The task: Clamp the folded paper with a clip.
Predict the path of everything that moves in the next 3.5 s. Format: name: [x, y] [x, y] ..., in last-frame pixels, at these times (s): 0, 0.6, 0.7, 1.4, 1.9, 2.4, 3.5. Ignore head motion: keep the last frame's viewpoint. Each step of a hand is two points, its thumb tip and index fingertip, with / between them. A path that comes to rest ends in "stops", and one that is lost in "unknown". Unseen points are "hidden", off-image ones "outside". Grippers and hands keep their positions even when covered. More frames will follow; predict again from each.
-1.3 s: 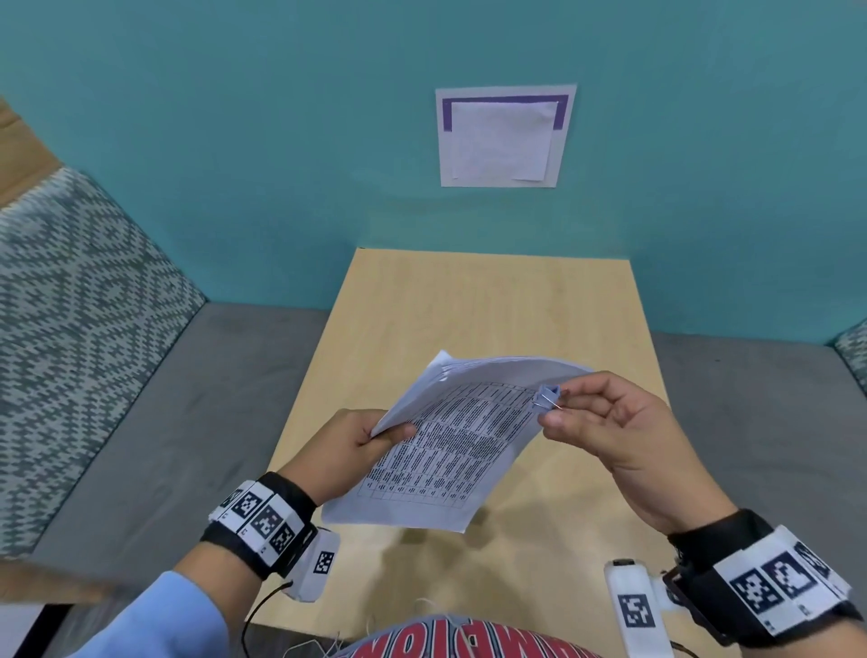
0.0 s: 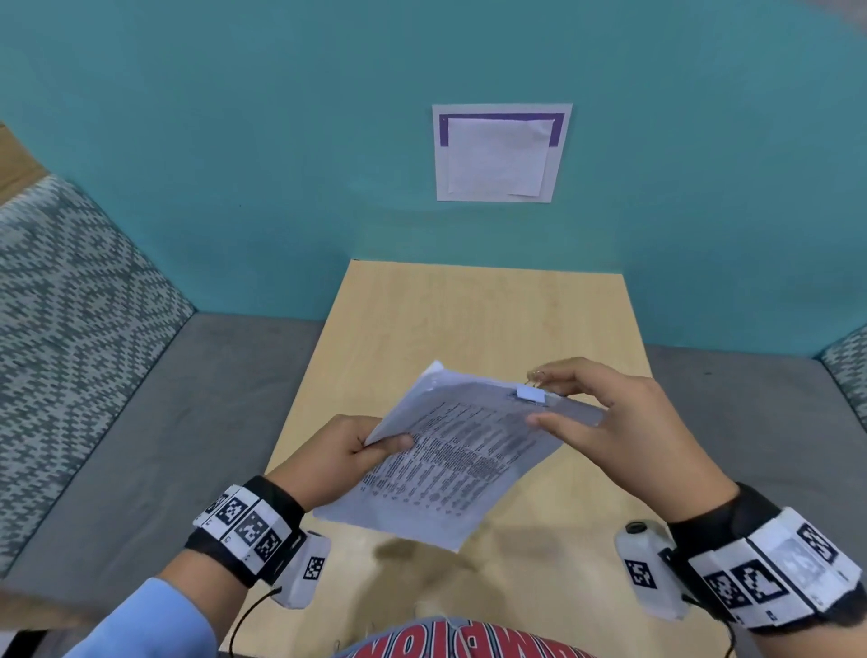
stack of printed white paper: [458, 452] [510, 446] [510, 450] [512, 466] [509, 457] [496, 438] [467, 441]
small light blue binder clip: [531, 393] [515, 380] [520, 376] [523, 399] [532, 382] [499, 318] [472, 370]
left hand: [409, 442]/[372, 463] [502, 412]/[519, 391] [506, 399]/[521, 384] [523, 398]/[512, 410] [450, 412]/[445, 380] [452, 402]/[449, 396] [421, 442]/[413, 434]
right hand: [529, 425]/[533, 390] [512, 402]/[511, 399] [518, 395]/[517, 392] [521, 395]/[527, 400] [543, 393]/[546, 392] [557, 438]/[543, 425] [513, 441]/[526, 433]

